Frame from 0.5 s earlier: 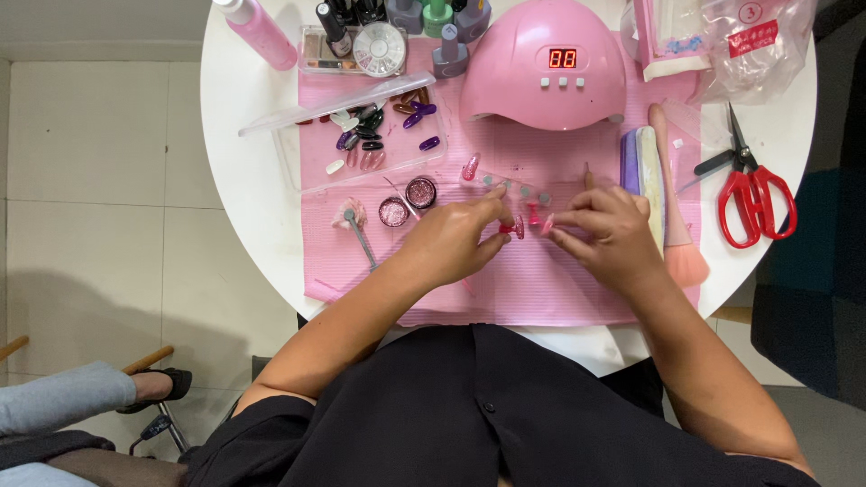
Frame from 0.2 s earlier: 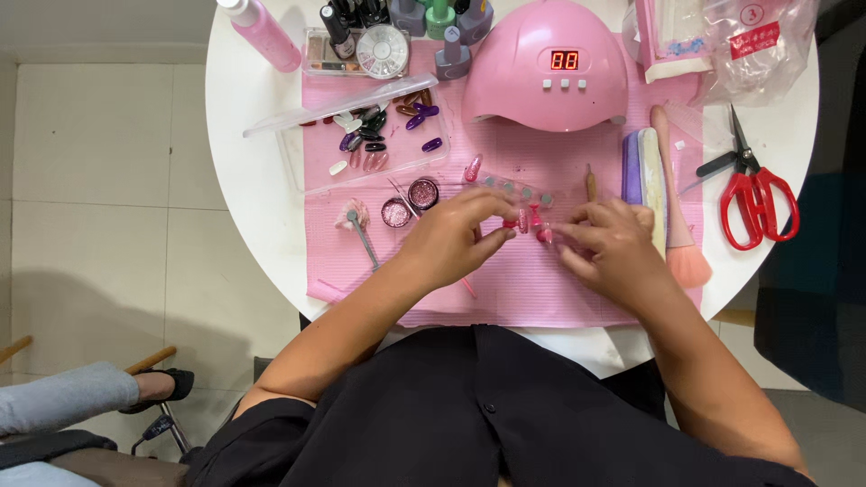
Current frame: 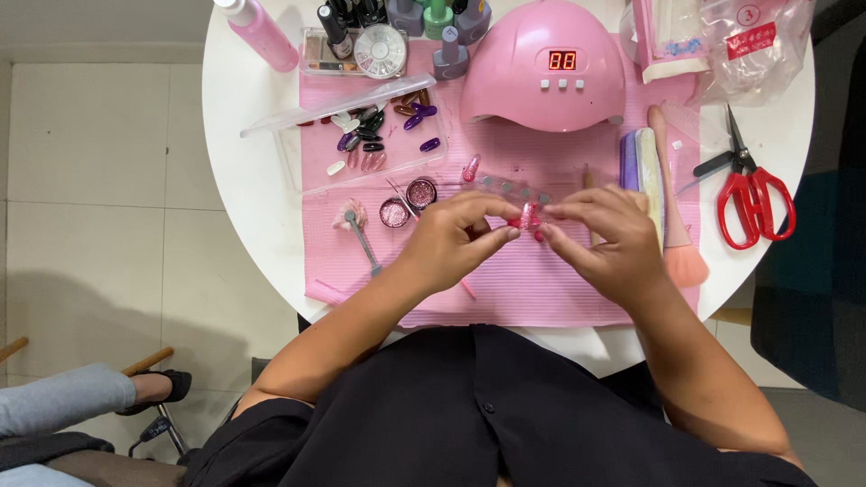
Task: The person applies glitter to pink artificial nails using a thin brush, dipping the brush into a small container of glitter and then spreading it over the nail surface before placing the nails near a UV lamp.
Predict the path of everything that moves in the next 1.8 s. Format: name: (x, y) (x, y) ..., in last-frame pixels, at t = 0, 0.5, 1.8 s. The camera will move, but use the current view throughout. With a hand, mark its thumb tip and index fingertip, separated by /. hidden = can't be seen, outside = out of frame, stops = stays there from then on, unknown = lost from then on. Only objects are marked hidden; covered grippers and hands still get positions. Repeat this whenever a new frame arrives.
pink glitter nail on a red stand: (524, 218) (515, 218) (490, 176)
left hand: (513, 229)/(518, 216) (503, 240)/(503, 229) (435, 194)/(438, 185)
right hand: (545, 226)/(545, 214) (510, 232)/(512, 223) (501, 196)/(505, 174)

